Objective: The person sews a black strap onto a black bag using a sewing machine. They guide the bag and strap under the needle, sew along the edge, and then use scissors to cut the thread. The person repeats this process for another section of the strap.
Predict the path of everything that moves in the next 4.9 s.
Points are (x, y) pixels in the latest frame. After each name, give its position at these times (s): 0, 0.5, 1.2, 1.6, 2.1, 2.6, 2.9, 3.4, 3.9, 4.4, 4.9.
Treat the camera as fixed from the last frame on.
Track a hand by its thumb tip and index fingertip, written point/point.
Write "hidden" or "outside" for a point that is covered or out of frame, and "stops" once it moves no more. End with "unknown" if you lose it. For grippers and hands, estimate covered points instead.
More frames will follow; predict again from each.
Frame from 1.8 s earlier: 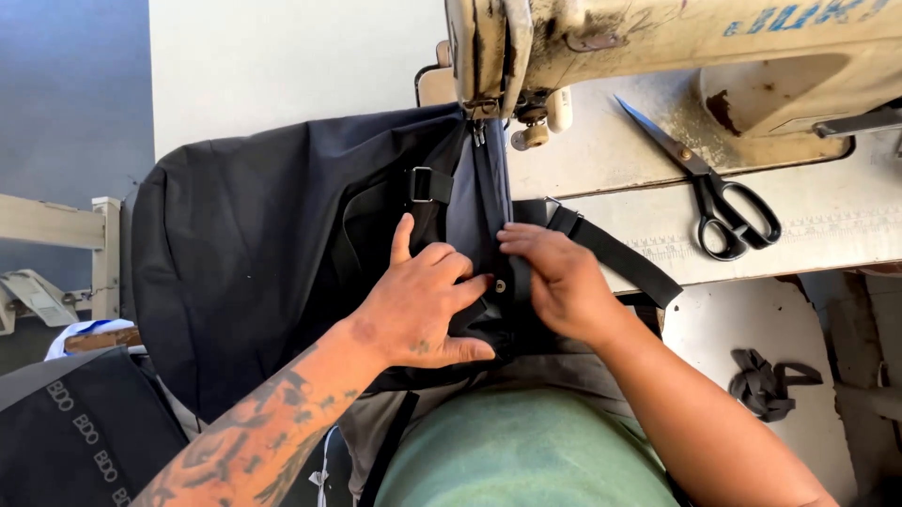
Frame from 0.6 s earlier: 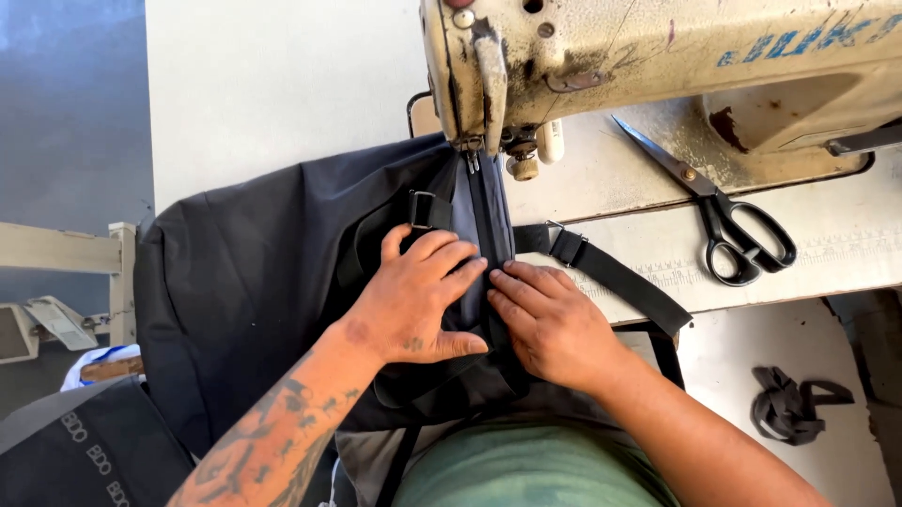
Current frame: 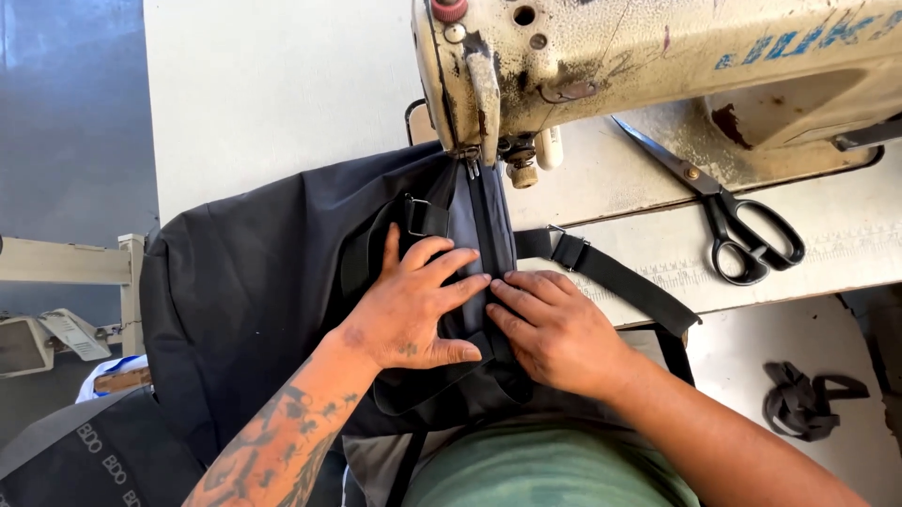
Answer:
black fabric bag: (328, 296) (325, 302) (325, 291) (326, 283) (323, 257) (315, 223) (308, 210) (313, 276) (294, 281) (283, 267) (286, 263)
narrow black strap: (486, 239) (482, 250) (483, 254) (486, 255) (490, 257) (491, 243) (486, 241) (499, 263) (493, 255) (469, 339) (465, 326)
left hand: (482, 364)/(480, 280) (475, 371)/(479, 283) (470, 369)/(476, 283) (470, 349)/(476, 268) (468, 298)/(470, 233) (454, 257)/(462, 202) (445, 250)/(466, 199) (500, 407)/(452, 346) (459, 289)/(454, 289) (484, 278)/(465, 233) (472, 273)/(450, 228)
right hand: (503, 331)/(488, 310) (518, 315)/(496, 269) (520, 317)/(491, 272) (518, 299)/(487, 258) (516, 253)/(483, 221) (514, 226)/(473, 184) (569, 311)/(545, 281) (535, 333)/(528, 309) (504, 291)/(507, 285) (486, 413)/(478, 399) (501, 243)/(464, 221)

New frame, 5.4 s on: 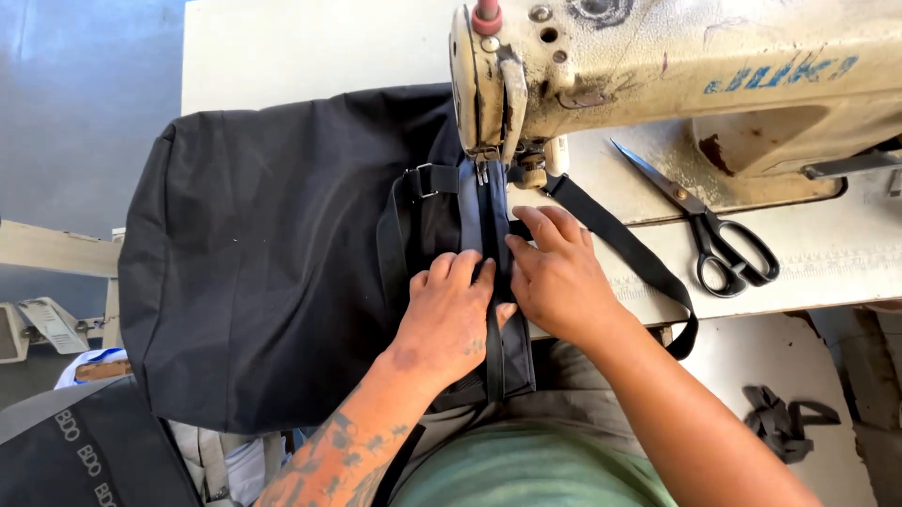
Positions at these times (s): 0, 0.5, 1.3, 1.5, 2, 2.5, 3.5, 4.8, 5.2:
black fabric bag: (317, 253) (311, 255) (314, 248) (315, 249) (322, 245) (323, 240) (326, 191) (312, 242) (307, 230)
narrow black strap: (493, 289) (490, 292) (492, 282) (493, 281) (499, 285) (495, 282) (499, 274) (499, 260) (497, 257)
left hand: (511, 309)/(492, 264) (502, 309)/(491, 278) (481, 310)/(494, 291) (484, 317)/(490, 308) (485, 305)/(482, 276) (474, 310)/(480, 277) (463, 247)/(474, 222) (512, 428)/(459, 355) (523, 420)/(476, 347)
right hand: (519, 264)/(510, 242) (518, 235)/(501, 219) (519, 256)/(500, 242) (499, 299)/(497, 259) (511, 335)/(501, 272) (517, 333)/(498, 265) (507, 270)/(487, 210) (535, 356)/(508, 317) (527, 324)/(509, 313)

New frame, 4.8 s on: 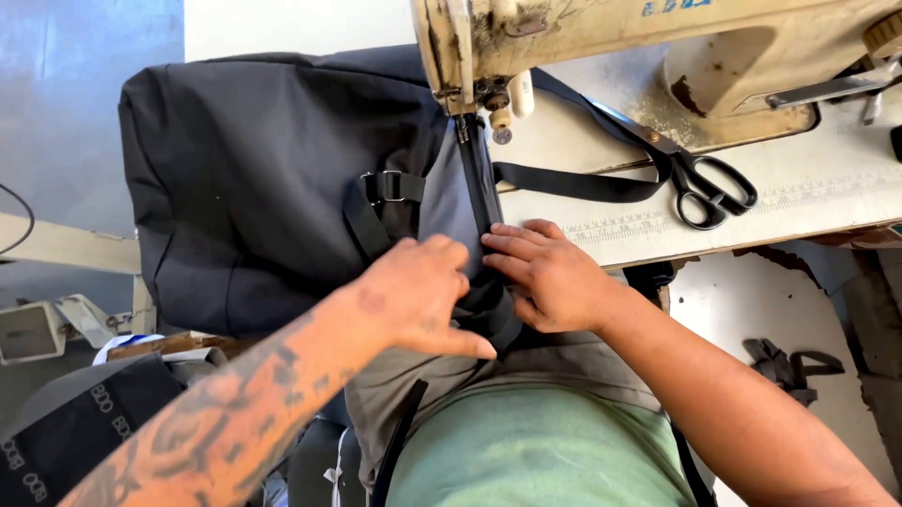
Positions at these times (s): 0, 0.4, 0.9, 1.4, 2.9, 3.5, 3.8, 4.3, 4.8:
black fabric bag: (303, 190) (300, 183) (297, 178) (309, 170) (308, 173) (298, 144) (293, 121) (305, 84) (305, 81)
narrow black strap: (478, 204) (478, 204) (474, 199) (482, 194) (477, 201) (480, 205) (479, 226) stops
left hand: (491, 353)/(446, 297) (503, 349)/(463, 291) (506, 357)/(467, 299) (469, 210)/(466, 187) (483, 247)/(462, 186) (479, 230)/(460, 170) (475, 208)/(456, 145) (468, 169)/(441, 105) (400, 216)/(406, 215)
right hand: (516, 295)/(491, 260) (509, 266)/(492, 257) (496, 266)/(476, 250) (491, 268)/(480, 254) (519, 261)/(490, 223) (505, 237)/(482, 203) (504, 215)/(481, 182) (498, 193)/(481, 162) (489, 224)/(472, 189)

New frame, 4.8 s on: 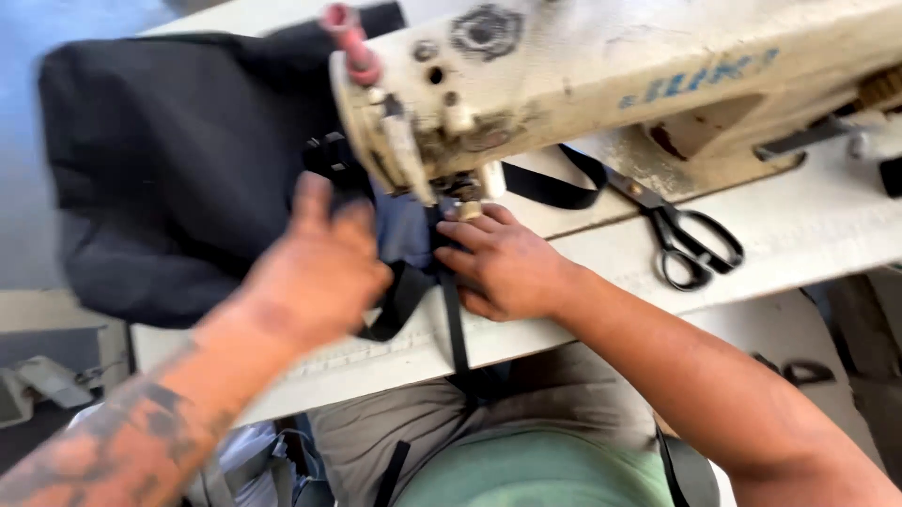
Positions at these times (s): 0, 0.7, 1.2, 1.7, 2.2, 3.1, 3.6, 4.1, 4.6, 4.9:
black fabric bag: (233, 169) (217, 240) (223, 214) (229, 207) (223, 217) (223, 221) (222, 218) (223, 228) (229, 217) (229, 221)
narrow black strap: (451, 303) (464, 312) (461, 303) (477, 299) (458, 306) (457, 311) (466, 307) (451, 306) (452, 293) (449, 279)
left hand: (363, 301)/(371, 295) (433, 374)/(414, 275) (441, 343)/(426, 276) (459, 339)/(433, 279) (460, 353)/(445, 296) (449, 332)/(441, 263) (472, 333)/(437, 259) (446, 364)/(425, 304) (468, 344)/(446, 284) (465, 336)/(447, 282)
right hand: (462, 295)/(441, 258) (458, 308)/(447, 269) (471, 295)/(448, 276) (481, 286)/(454, 278) (469, 294)/(443, 282) (469, 311)/(459, 286) (474, 292)/(470, 281) (464, 304)/(466, 293) (465, 300)/(464, 296) (471, 297)/(465, 294)

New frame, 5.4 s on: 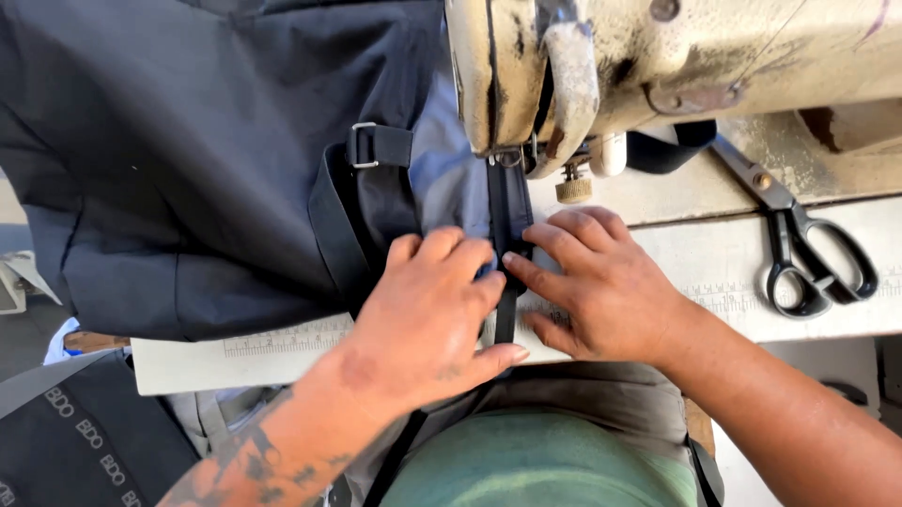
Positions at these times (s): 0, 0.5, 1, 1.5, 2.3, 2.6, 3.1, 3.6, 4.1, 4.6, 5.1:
black fabric bag: (225, 155) (228, 157) (237, 161) (224, 147) (221, 107) (224, 101) (221, 104) (209, 97) (203, 104) (246, 129) (227, 119)
left hand: (513, 354)/(493, 275) (514, 347)/(490, 246) (506, 346)/(487, 243) (499, 336)/(487, 237) (496, 289)/(479, 199) (510, 300)/(488, 210) (520, 298)/(489, 205) (520, 293)/(492, 202) (514, 275)/(490, 187) (515, 277)/(495, 186) (514, 267)/(493, 178)
right hand: (523, 316)/(511, 263) (523, 323)/(508, 261) (526, 306)/(504, 227) (524, 311)/(505, 225) (510, 271)/(491, 177) (519, 273)/(500, 180) outside (850, 203)/(864, 256) (875, 206)/outside (890, 195)/outside (895, 197)/outside

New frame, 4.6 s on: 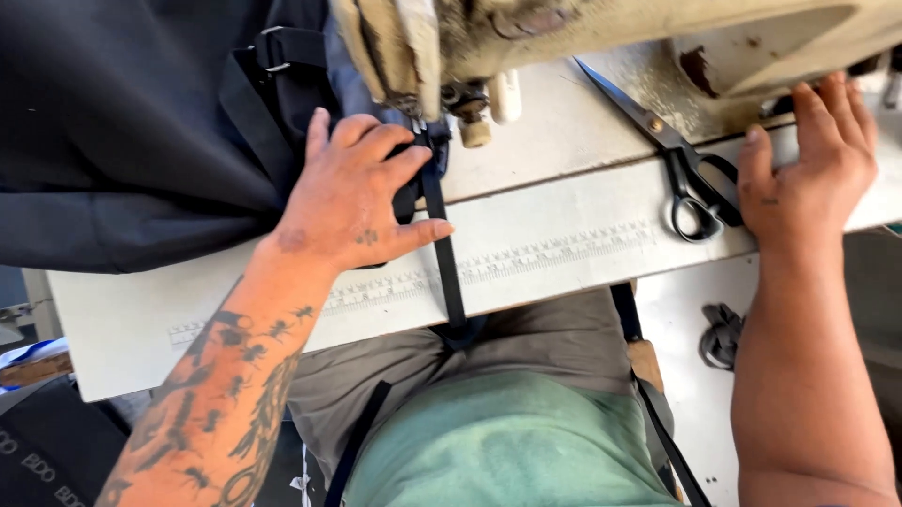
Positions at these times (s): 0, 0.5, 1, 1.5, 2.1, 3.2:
black fabric bag: (162, 106) (141, 97) (147, 102) (155, 97) (120, 60) (20, 270)
narrow black strap: (444, 251) (445, 253) (444, 253) (442, 251) (444, 239) (301, 282)
left hand: (448, 232)/(422, 151) (446, 223)/(420, 143) (444, 223)/(420, 147) (438, 227)/(421, 155) (431, 209)/(416, 145) (271, 280)/(271, 237)
right hand: (760, 129)/(805, 84) (764, 130)/(829, 79) (767, 127)/(830, 74) (757, 124)/(797, 87) (622, 24)/outside (352, 236)/(302, 156)

